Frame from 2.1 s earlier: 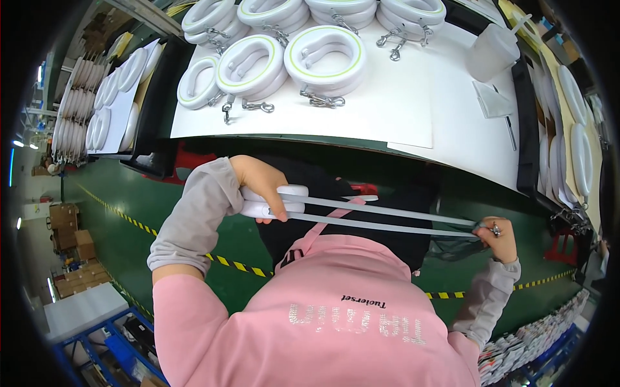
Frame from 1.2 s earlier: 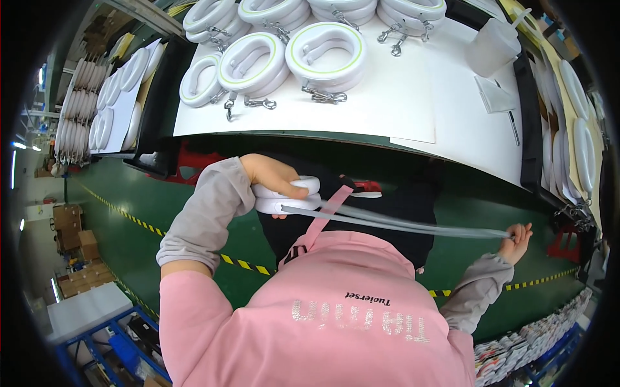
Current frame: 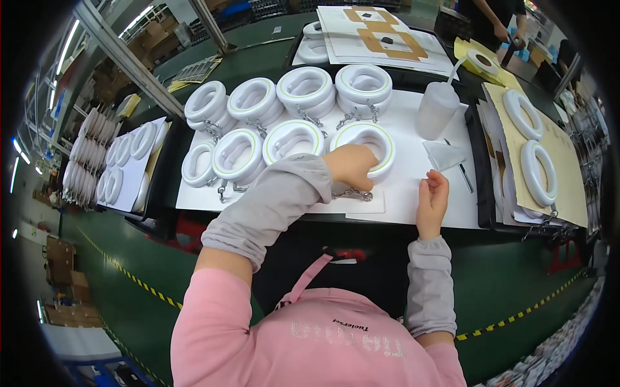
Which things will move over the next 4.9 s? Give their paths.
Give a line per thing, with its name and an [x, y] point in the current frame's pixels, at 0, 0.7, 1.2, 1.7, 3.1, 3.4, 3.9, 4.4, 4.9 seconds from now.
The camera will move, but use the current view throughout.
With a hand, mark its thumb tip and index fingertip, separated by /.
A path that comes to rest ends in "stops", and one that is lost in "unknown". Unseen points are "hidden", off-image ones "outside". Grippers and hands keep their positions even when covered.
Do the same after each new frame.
pair of white ring-shaped retractable leashes: [143, 140] [143, 140] [153, 141] [114, 187] [226, 216] [296, 254] [307, 290] [325, 285] [324, 287]
left hand: [366, 185]/[363, 171] [175, 133]/[160, 123] [157, 127]/[150, 135] [124, 175]/[121, 179] [222, 249]/[237, 218] [299, 301]/[305, 280] [310, 270]/[331, 275] [335, 252]/[353, 259] [345, 276]/[349, 281]
right hand: [423, 183]/[429, 172] [431, 183]/[437, 173] [440, 186]/[446, 176] [433, 190]/[441, 179] [315, 240]/[318, 199] [309, 282]/[324, 214] [309, 285]/[299, 277] [326, 283]/[310, 272] [360, 276]/[338, 262]

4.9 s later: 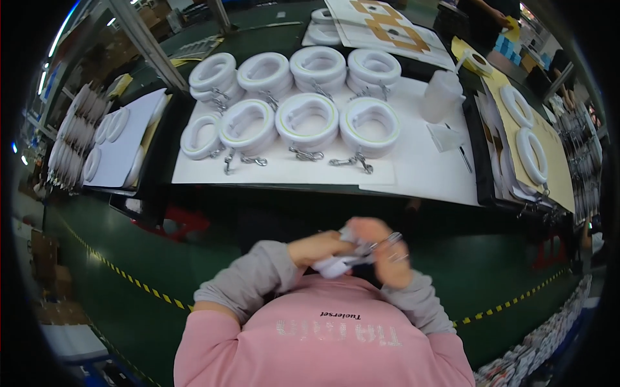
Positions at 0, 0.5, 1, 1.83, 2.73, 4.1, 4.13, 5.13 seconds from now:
pair of white ring-shaped retractable leashes: [339, 257] [319, 245] [253, 235] [248, 233] [228, 234] [258, 236] [257, 237] [277, 242]
left hand: [357, 247]/[358, 254] [339, 220]/[331, 252] [264, 255]/[259, 252] [260, 245]/[255, 244] [246, 246]/[238, 246] [272, 250]/[267, 249] [270, 250]/[266, 250] [303, 212]/[294, 252]
right hand: [383, 240]/[355, 230] [450, 221]/[423, 207] [491, 267]/[491, 262] [506, 306]/[507, 305] [513, 294]/[514, 297] [453, 255]/[453, 260] [456, 254]/[457, 261] [475, 210]/[456, 198]

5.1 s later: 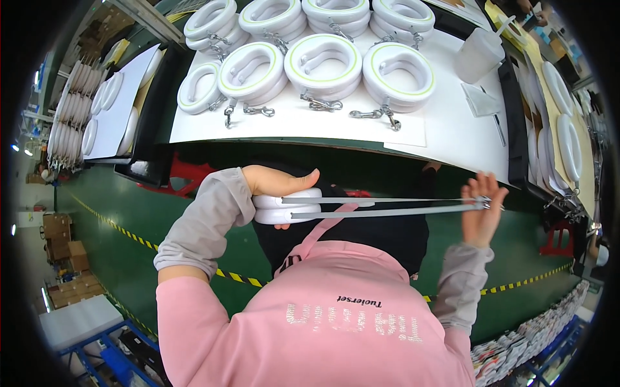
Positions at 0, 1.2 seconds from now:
pair of white ring-shaped retractable leashes: [288, 206] [231, 62]
left hand: [318, 174]/[307, 217] [244, 90]/[233, 77]
right hand: [506, 193]/[489, 175] [445, 130]/[460, 113]

